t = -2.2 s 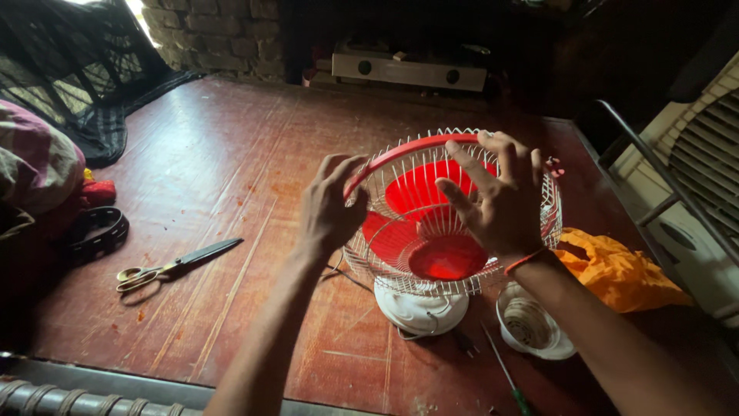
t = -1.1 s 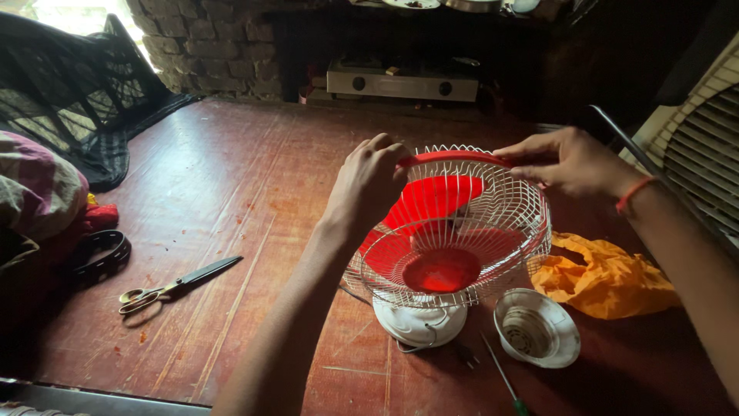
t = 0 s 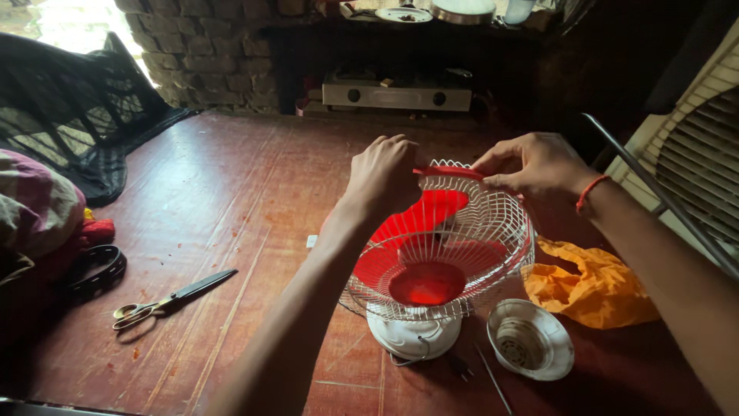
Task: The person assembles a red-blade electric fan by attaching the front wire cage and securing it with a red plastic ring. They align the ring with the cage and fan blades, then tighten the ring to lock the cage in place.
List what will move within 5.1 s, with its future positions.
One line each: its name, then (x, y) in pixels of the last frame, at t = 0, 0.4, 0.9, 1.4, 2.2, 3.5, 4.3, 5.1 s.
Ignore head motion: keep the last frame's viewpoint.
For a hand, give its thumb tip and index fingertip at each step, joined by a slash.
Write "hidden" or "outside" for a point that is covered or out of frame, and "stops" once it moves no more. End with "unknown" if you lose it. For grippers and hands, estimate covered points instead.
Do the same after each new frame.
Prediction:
red plastic ring: (445, 171) (441, 168) (450, 167) (468, 172) (430, 169) (427, 164) (366, 177) (421, 176)
front wire cage with red hub: (430, 245) (423, 243) (425, 246) (432, 255) (446, 251) (437, 246) (423, 240) (437, 252)
left hand: (411, 180)/(425, 171) (445, 188)/(415, 166) (470, 230)/(442, 154) (495, 201)/(456, 143) (507, 191)/(498, 165) (482, 193)/(495, 178) (476, 180)/(479, 182) (504, 203)/(495, 182)
right hand: (484, 189)/(475, 170) (481, 185)/(471, 168) (491, 185)/(481, 165) (526, 209)/(510, 186) (507, 203)/(493, 182) (499, 199)/(502, 184) (508, 205)/(499, 189) (508, 224)/(498, 200)

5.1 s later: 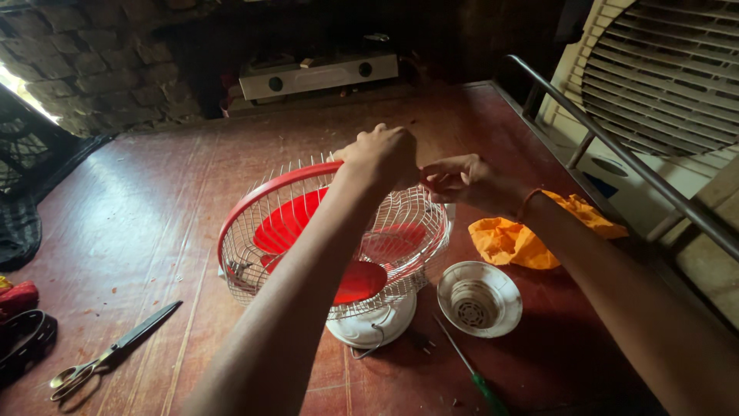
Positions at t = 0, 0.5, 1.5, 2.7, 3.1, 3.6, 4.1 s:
red plastic ring: (329, 168) (326, 161) (327, 162) (321, 159) stops
left hand: (417, 180)/(406, 159) (411, 176)/(413, 160) (424, 185)/(410, 164) (401, 182)/(397, 171) (404, 176)/(402, 174) (406, 171)/(395, 171) (412, 172)/(389, 175)
right hand: (433, 198)/(420, 175) (444, 208)/(429, 185) (452, 223)/(436, 200) (436, 223)/(436, 197) (436, 223)/(435, 198) (436, 222)/(426, 196) (430, 211)/(422, 203)

